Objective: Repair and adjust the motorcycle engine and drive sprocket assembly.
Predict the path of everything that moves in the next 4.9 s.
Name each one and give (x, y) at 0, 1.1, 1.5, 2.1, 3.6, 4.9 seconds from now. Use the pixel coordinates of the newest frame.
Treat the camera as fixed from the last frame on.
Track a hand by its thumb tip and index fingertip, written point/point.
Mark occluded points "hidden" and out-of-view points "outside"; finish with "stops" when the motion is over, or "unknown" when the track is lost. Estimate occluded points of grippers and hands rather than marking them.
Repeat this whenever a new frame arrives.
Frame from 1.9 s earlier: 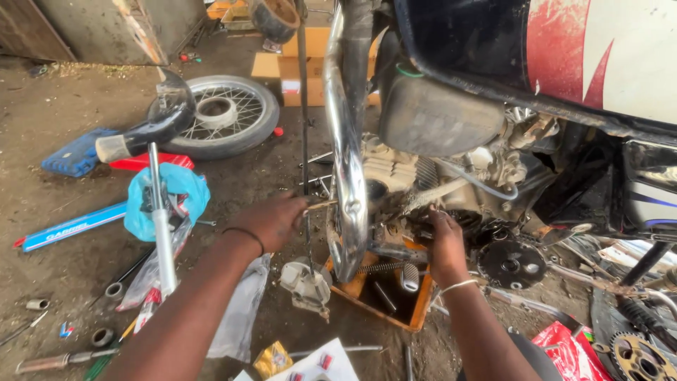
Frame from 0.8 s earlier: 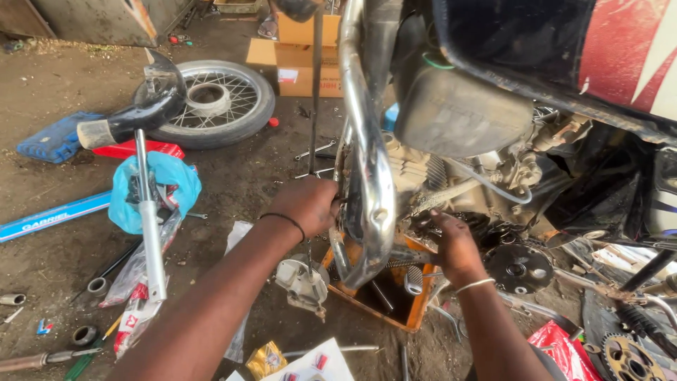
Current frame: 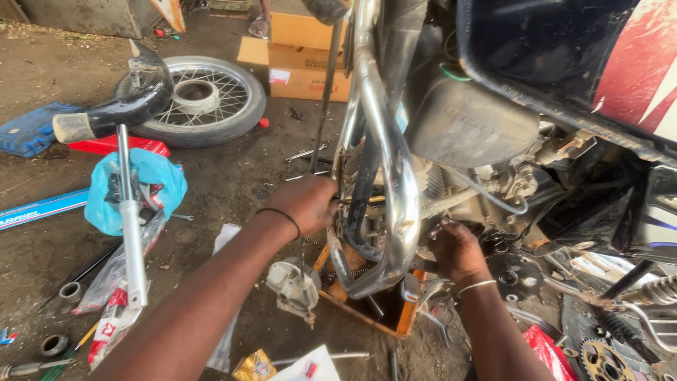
long screwdriver with dark handle: (343, 201) (274, 288) (254, 324) (239, 341) (281, 224) hidden
left hand: (337, 211)/(327, 207) (266, 300)/(262, 300) (231, 342)/(229, 336) (218, 355)/(217, 342) (269, 243)/(260, 224) (317, 210)/(311, 206)
right hand: (445, 223)/(445, 226) (451, 224)/(439, 222) (456, 221)/(452, 223) (455, 233)/(454, 225) (430, 220)/(429, 225) (424, 217)/(432, 228)

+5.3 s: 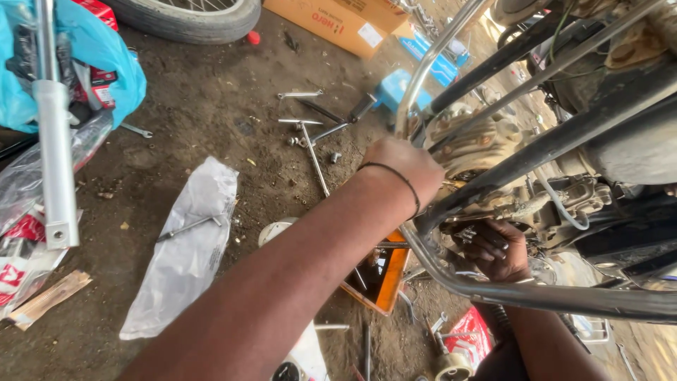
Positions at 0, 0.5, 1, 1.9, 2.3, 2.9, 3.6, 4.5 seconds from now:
left hand: (412, 201)/(408, 185) (438, 183)/(419, 165) (450, 186)/(435, 160) (442, 217)/(432, 196) (423, 234)/(407, 209) (400, 222)/(398, 194) (425, 227)/(401, 228) (426, 227)/(408, 234)
right hand: (492, 218)/(503, 237) (492, 219)/(502, 237) (492, 219)/(498, 235) (492, 218)/(504, 243) (496, 220)/(507, 242) (507, 225)/(518, 244) (512, 226)/(493, 229) (470, 226)/(462, 200)

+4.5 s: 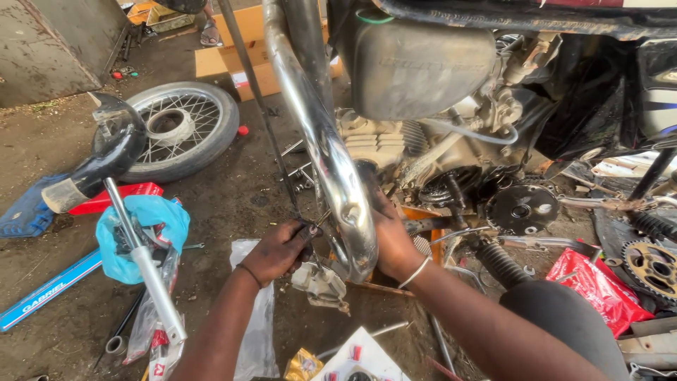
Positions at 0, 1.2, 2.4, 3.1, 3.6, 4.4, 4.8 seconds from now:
long screwdriver with dark handle: (315, 225) hidden (310, 226) (310, 225) (310, 226) (308, 225) (328, 207)
left hand: (315, 231)/(315, 240) (315, 231)/(304, 230) (311, 239)/(300, 234) (312, 235)/(300, 227) (315, 237)/(303, 230) (301, 240)/(299, 214) (315, 238)/(307, 226)
right hand: (353, 210)/(358, 188) (350, 182)/(374, 184) (349, 203)/(367, 178) (351, 205)/(370, 175) (354, 201)/(370, 177) (357, 200)/(349, 193) (355, 200)/(347, 197)

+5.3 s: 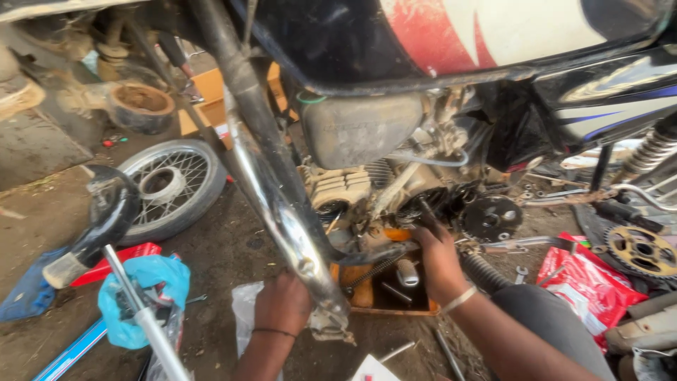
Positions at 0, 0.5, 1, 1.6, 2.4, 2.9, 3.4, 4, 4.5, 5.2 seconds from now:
left hand: (301, 286)/(299, 281) (303, 288)/(294, 276) (305, 280)/(292, 271) (304, 277)/(293, 274) (299, 274)/(289, 277) (299, 296)/(297, 294) (297, 290)/(295, 282) (312, 268)/(302, 269) (313, 286)/(302, 273) (316, 268)/(304, 271)
right hand: (414, 229)/(414, 224) (398, 210)/(389, 209) (395, 214)/(395, 219) (388, 214)/(392, 222) (335, 238)/(334, 240) (326, 225)/(324, 234) (337, 258)/(334, 258) outside outside outside

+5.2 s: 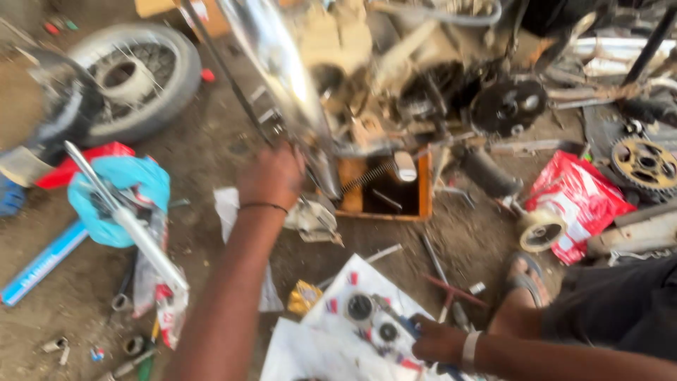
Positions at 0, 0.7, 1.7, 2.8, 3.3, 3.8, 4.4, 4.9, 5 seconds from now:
blue-handled pliers: (415, 331) (379, 131) (460, 122) (443, 124) (435, 142) (448, 162) (431, 132) (419, 124) (419, 123)
left hand: (300, 149)/(286, 154) (293, 135)/(278, 139) (305, 142)/(292, 144) (304, 137)/(291, 148) (301, 132)/(291, 142) (300, 138)/(290, 146) (302, 136)/(292, 147) (303, 137)/(293, 149) (302, 135)/(283, 142)
right hand: (415, 351)/(410, 328) (382, 133)/(350, 127) (464, 138)/(449, 138) (435, 146)/(430, 139) (437, 162)/(429, 141) (438, 182)/(423, 170) (416, 141)/(424, 134) (406, 135)/(412, 134) (404, 134)/(411, 128)

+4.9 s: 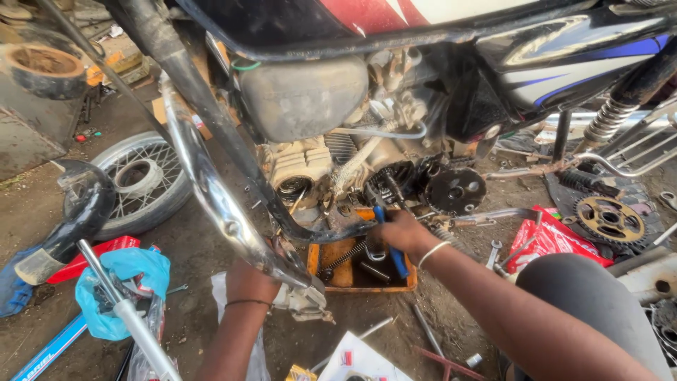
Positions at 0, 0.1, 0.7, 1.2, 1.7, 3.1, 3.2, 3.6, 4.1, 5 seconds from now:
blue-handled pliers: (383, 225) (382, 225) (406, 209) (406, 248) hidden hidden hidden hidden hidden hidden
right hand: (373, 234)/(381, 231) (371, 234)/(379, 226) (404, 222)/(393, 219) (402, 263)/(400, 266) outside (365, 188)/(361, 192) (361, 195)/(360, 188) (361, 193)/(368, 196) (370, 181)/(368, 186) (380, 188)/(392, 184)

